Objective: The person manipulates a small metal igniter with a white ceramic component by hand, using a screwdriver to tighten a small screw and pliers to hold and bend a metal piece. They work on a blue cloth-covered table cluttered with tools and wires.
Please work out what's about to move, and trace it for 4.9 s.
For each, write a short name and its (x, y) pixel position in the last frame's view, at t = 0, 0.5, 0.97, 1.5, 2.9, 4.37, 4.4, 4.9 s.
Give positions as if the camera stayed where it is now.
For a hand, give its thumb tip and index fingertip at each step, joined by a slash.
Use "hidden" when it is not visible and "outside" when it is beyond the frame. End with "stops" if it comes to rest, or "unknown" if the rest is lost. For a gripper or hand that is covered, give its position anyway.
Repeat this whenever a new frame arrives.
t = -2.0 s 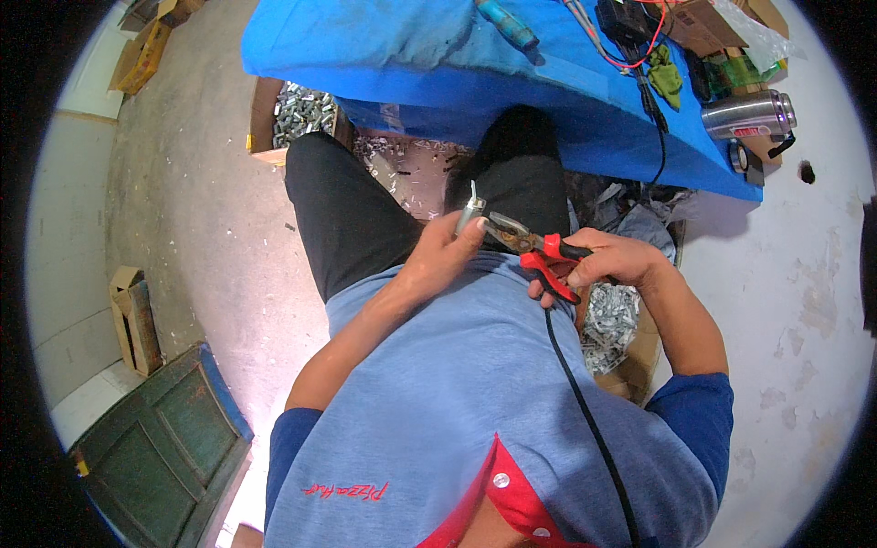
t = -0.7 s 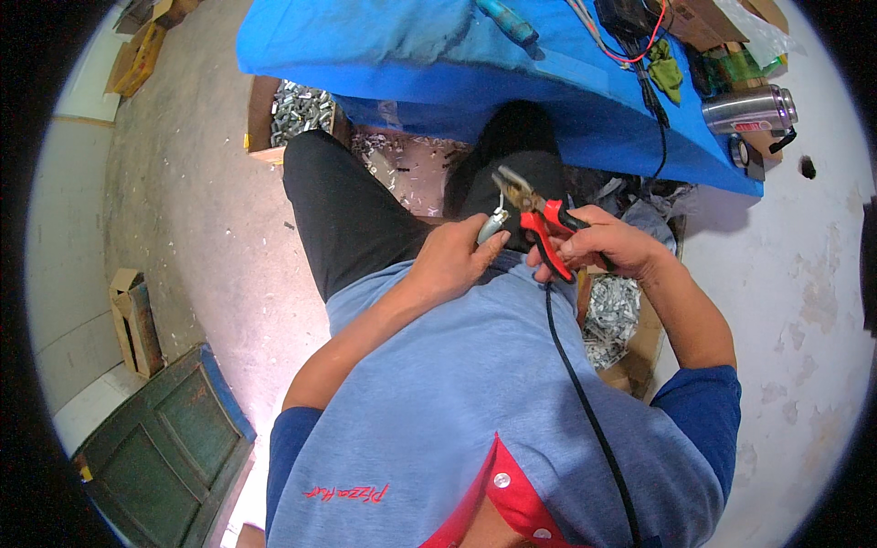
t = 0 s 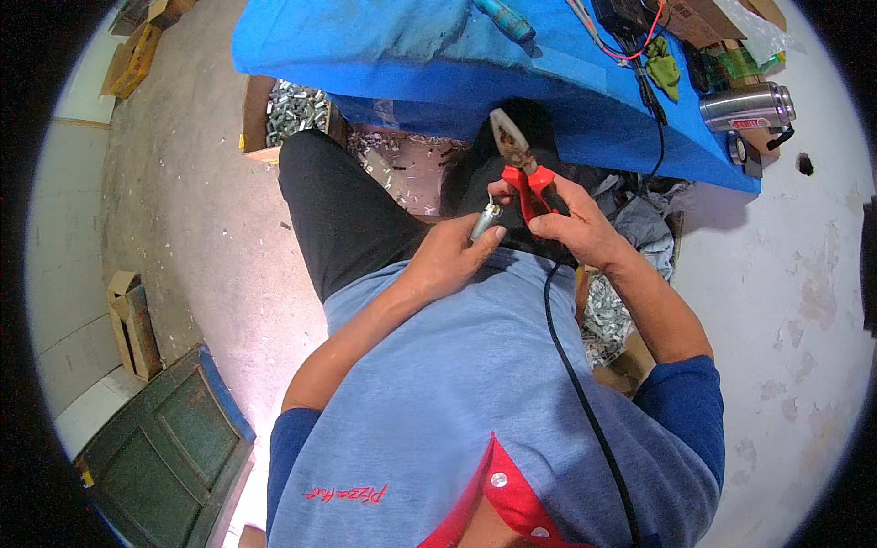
red and black handled pliers: (523, 170) (512, 175) (512, 179) (522, 198) (542, 252) (519, 183) (515, 184) (530, 170)
small metal igniter with white ceramic tip: (486, 221) (486, 229) (487, 235) (492, 254) (477, 222) (489, 229) stops
left hand: (500, 233)/(484, 245) (500, 239)/(477, 257) (502, 245)/(487, 255) (510, 267)/(485, 272) (488, 238)/(481, 236) (503, 245)/(482, 246) stops
right hand: (535, 225)/(503, 186) (531, 227)/(496, 195) (533, 236)/(495, 199) (542, 259)/(502, 215) (572, 292)/(560, 287) (543, 233)/(511, 194) (541, 235)/(508, 197) (552, 230)/(517, 185)

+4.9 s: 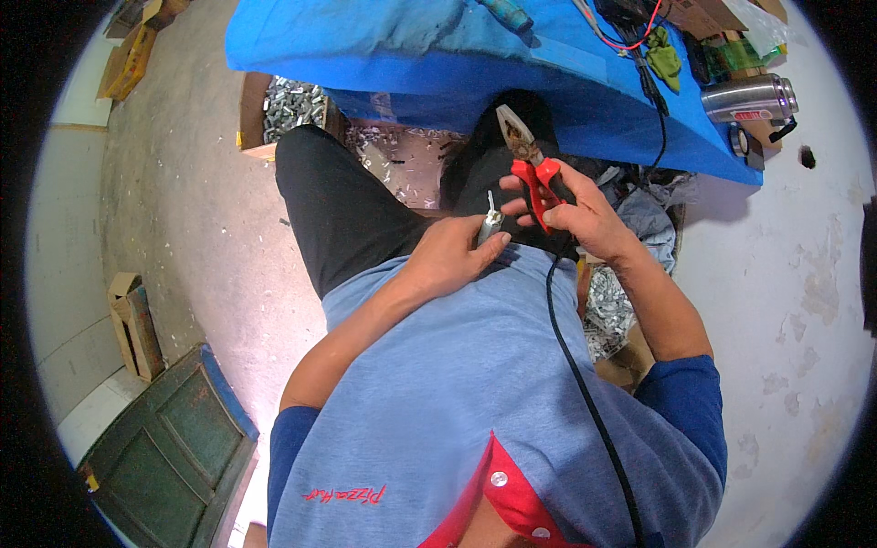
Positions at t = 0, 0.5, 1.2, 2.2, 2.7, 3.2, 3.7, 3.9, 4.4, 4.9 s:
red and black handled pliers: (530, 162) (537, 226) (536, 221) (532, 250) (529, 247) (534, 238) (529, 227) (521, 213) (533, 242) (527, 209)
small metal igniter with white ceramic tip: (491, 223) (482, 220) (484, 226) (474, 233) (477, 227) (478, 227) (470, 216) (464, 209) (468, 232) (469, 210)
left hand: (504, 241)/(487, 239) (500, 236)/(489, 243) (499, 243)/(487, 252) (488, 225)/(480, 224) (484, 228)/(481, 220) (493, 236)/(495, 230) (497, 226)/(488, 241) (488, 220)/(486, 227) (486, 234)/(482, 237) (485, 223)/(485, 231)
right hand: (552, 223)/(517, 177) (563, 260)/(541, 237) (575, 249)/(545, 219) (555, 284)/(531, 279) (551, 288)/(523, 277) (568, 273)/(535, 229) (545, 262)/(538, 216) (541, 242)/(537, 197) (555, 283)/(529, 263) (550, 232)/(541, 190)

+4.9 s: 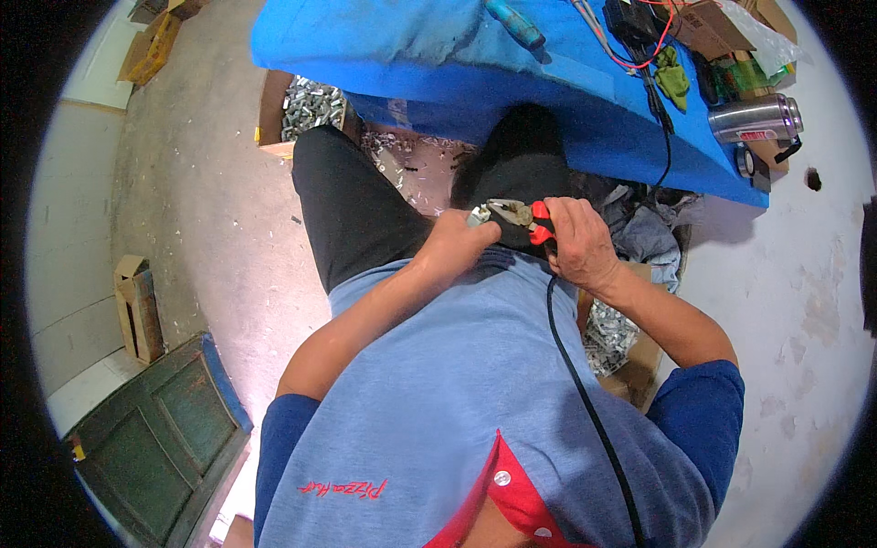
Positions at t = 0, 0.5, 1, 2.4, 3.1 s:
red and black handled pliers: (533, 219) (548, 271) (533, 227) (539, 237) (526, 186)
small metal igniter with white ceramic tip: (477, 216) (487, 254) (480, 217) (487, 229) (469, 211)
left hand: (492, 230)/(491, 239) (502, 263)/(496, 267) (503, 233)/(498, 242) (514, 240)/(500, 262) (501, 212)/(494, 234)
right hand: (554, 243)/(547, 201) (566, 309)/(540, 283) (556, 261)/(538, 213) (555, 259)/(551, 230) (535, 231)/(508, 207)

